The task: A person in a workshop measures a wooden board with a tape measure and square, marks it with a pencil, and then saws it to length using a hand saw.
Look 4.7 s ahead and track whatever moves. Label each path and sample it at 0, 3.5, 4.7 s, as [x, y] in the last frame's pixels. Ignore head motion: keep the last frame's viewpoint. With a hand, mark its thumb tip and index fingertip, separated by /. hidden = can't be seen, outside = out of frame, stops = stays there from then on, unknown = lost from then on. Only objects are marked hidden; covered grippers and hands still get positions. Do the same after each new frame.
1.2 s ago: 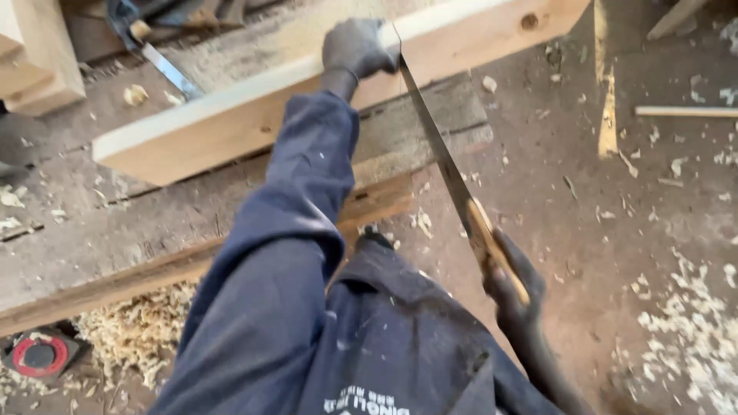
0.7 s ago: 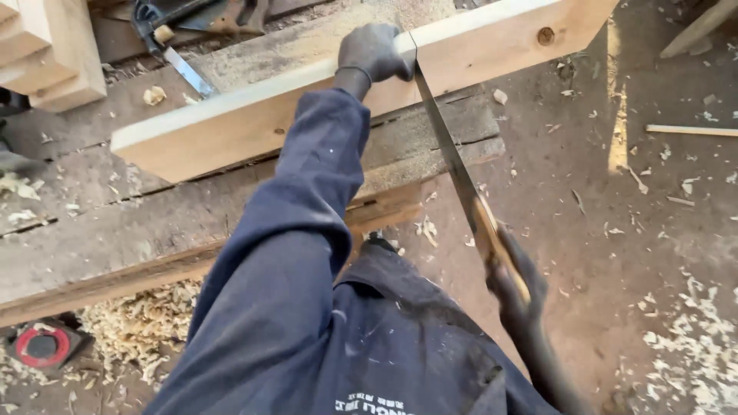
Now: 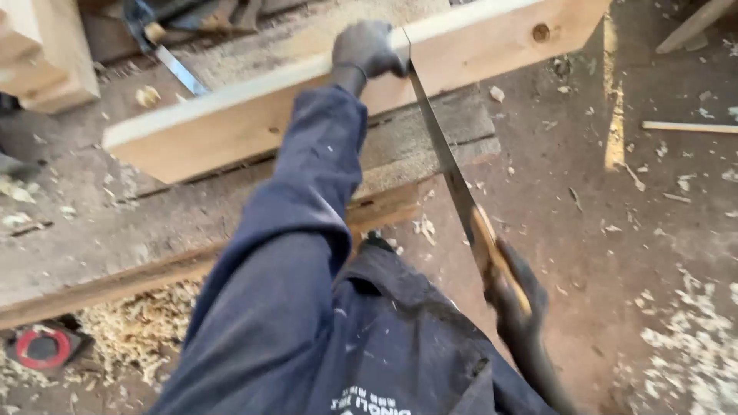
hand saw with light wooden handle: [459, 194] [441, 129] [435, 111]
long pale wooden board: [352, 83] [350, 100] [359, 96]
right hand: [494, 264]/[497, 234] [486, 192]/[505, 150] [463, 183]/[464, 167]

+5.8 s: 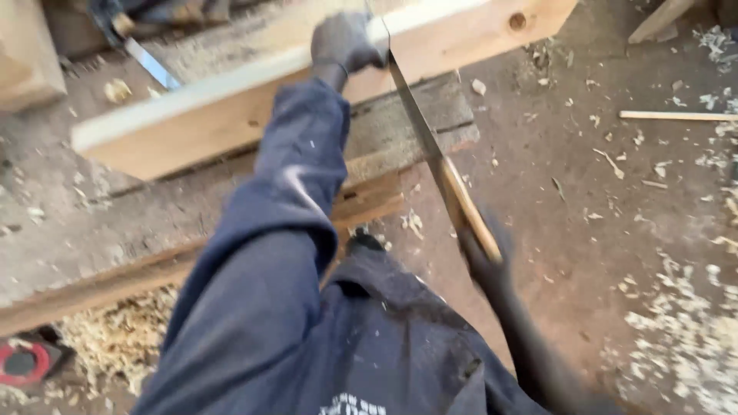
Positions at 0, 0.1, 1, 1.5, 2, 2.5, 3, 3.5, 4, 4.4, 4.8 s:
hand saw with light wooden handle: [431, 150] [401, 68] [424, 153] [404, 73] [400, 72] [402, 78] [432, 164] [436, 176] [416, 131] [400, 63] [435, 184]
long pale wooden board: [323, 78] [314, 70] [315, 78] [315, 71] [328, 78] [321, 58] [332, 68] [319, 59] [317, 76] [329, 70] [323, 66]
right hand: [460, 222]/[461, 226] [426, 132]/[426, 131] [451, 220]/[454, 210] [420, 146]/[423, 122] [419, 130]/[416, 107] [431, 152]/[432, 135] [458, 230]/[460, 210] [468, 257]/[467, 248] [438, 199]/[442, 196] [417, 124]/[419, 120] [467, 274]/[473, 252]

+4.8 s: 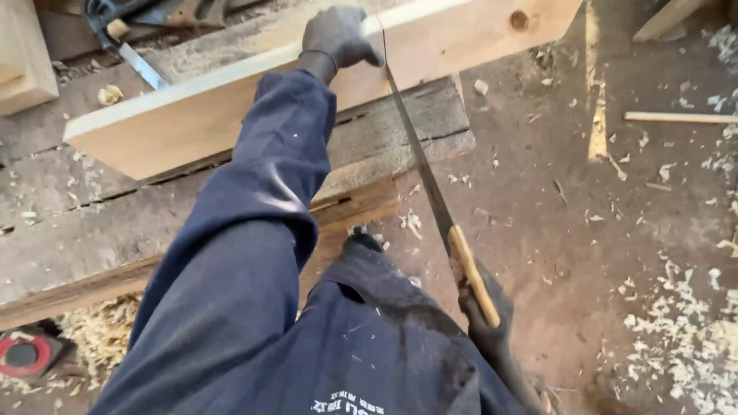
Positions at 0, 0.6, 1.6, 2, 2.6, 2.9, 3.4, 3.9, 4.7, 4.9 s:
hand saw with light wooden handle: [435, 196] [429, 188] [404, 94] [382, 144] [343, 114] [347, 128] [341, 132] [341, 110] [322, 97] [356, 182]
long pale wooden board: [323, 76] [316, 73] [328, 88] [326, 119] [294, 98] [287, 109] [268, 114] [277, 84] [270, 96] [271, 99]
left hand: [384, 62]/[361, 31] [384, 59]/[363, 21] [401, 60]/[374, 45] [371, 119]/[356, 100] [327, 99]/[317, 85] [324, 93]/[317, 70] [313, 97]/[309, 81] [329, 79]/[307, 25] [319, 84]/[293, 43] [321, 83]/[294, 37]
right hand: [467, 288]/[473, 266] [458, 265]/[461, 248] [422, 162]/[425, 135] [398, 214]/[406, 189] [371, 190]/[376, 166] [383, 195]/[390, 170] [363, 201]/[374, 173] [367, 182]/[370, 152] [354, 159]/[355, 153] [383, 247]/[387, 239]

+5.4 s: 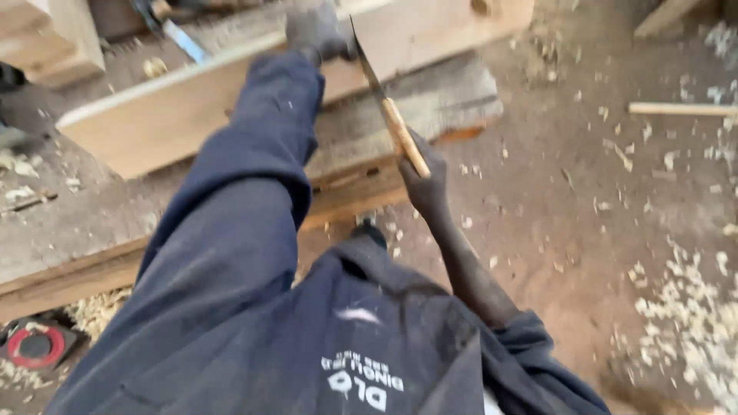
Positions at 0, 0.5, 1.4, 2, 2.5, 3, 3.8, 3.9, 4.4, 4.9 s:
hand saw with light wooden handle: [378, 92] [369, 95] [411, 184] [408, 182] [412, 192] [379, 101] [391, 121] [391, 122] [404, 145] [394, 124]
long pale wooden board: [300, 69] [314, 101] [307, 84] [309, 87] [306, 88] [316, 81] [334, 116] [336, 113] [347, 146] [337, 127]
left hand: [353, 73]/[332, 39] [356, 77]/[327, 23] [360, 75]/[332, 38] [363, 73]/[335, 39] [361, 68]/[334, 31] [361, 75]/[337, 43] [376, 97]/[347, 76] [374, 94]/[347, 74] [390, 172]/[362, 110] [371, 157]/[357, 95]
right hand: [406, 180]/[407, 158] [398, 154]/[397, 133] [437, 256]/[439, 239] [435, 245]/[438, 229] [443, 262]/[448, 243] [402, 168]/[405, 140] [417, 194]/[424, 171] [417, 194]/[423, 170] [436, 215]/[443, 196] [425, 200]/[432, 182]

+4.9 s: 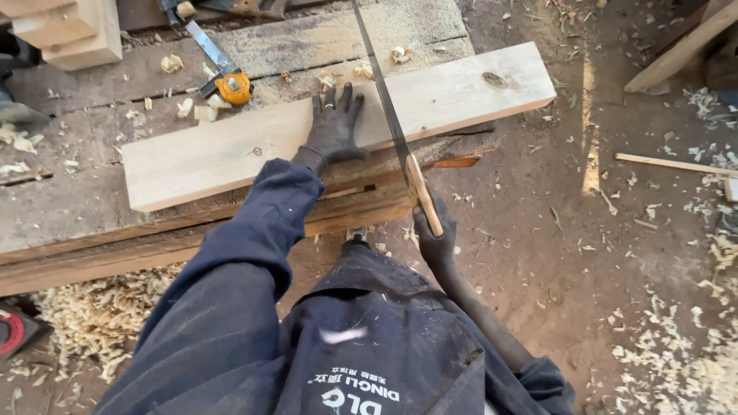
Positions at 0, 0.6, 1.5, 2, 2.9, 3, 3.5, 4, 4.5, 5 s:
hand saw with light wooden handle: [395, 129] [400, 137] [410, 200] [415, 219] [397, 144] [398, 164] [402, 137] [404, 143] [402, 152] [427, 208]
long pale wooden board: [340, 127] [342, 120] [341, 131] [339, 110] [336, 114] [341, 134] [331, 130] [336, 130] [329, 126] [326, 111]
left hand: [369, 160]/[363, 98] [375, 154]/[360, 91] [373, 149]/[360, 88] [369, 150]/[359, 90] [375, 150]/[361, 90] [378, 159]/[362, 98] [371, 135]/[360, 109] [354, 125]/[366, 117] [352, 115]/[371, 103] [356, 108]/[370, 79]
right hand: [417, 206]/[426, 189] [422, 212]/[422, 193] [432, 275]/[436, 269] [424, 267]/[429, 249] [415, 226]/[417, 215] [417, 235]/[422, 218] [432, 217]/[440, 190] [437, 204]/[437, 169] [440, 221]/[442, 187] [458, 279]/[465, 252]

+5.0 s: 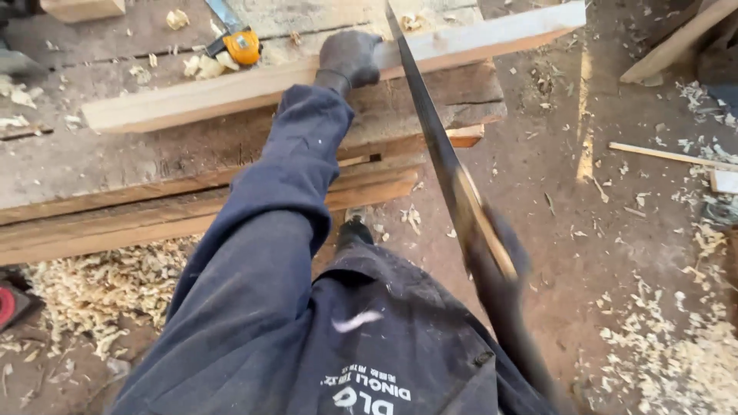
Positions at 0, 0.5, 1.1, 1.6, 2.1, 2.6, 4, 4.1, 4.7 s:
hand saw with light wooden handle: [445, 159] [403, 20] [403, 43] [414, 56] [428, 122] [404, 63] [410, 100] [406, 96] [435, 117]
long pale wooden board: [337, 71] [328, 52] [326, 64] [321, 41] [326, 55] [324, 59] [333, 45] [333, 52] [234, 57]
left hand: [367, 69]/[382, 39] [377, 52]/[372, 32] [377, 55]/[369, 27] [380, 48]/[368, 27] [381, 49]/[370, 18] [372, 44]/[356, 27] [437, 44]/outside [436, 46]/outside outside
right hand: [476, 227]/[482, 203] [434, 81]/[432, 39] [435, 89]/[433, 47] [449, 137]/[454, 102] [460, 199]/[468, 170] [430, 136]/[434, 100] [430, 177]/[436, 149] [427, 166]/[432, 137] [449, 184]/[458, 165]

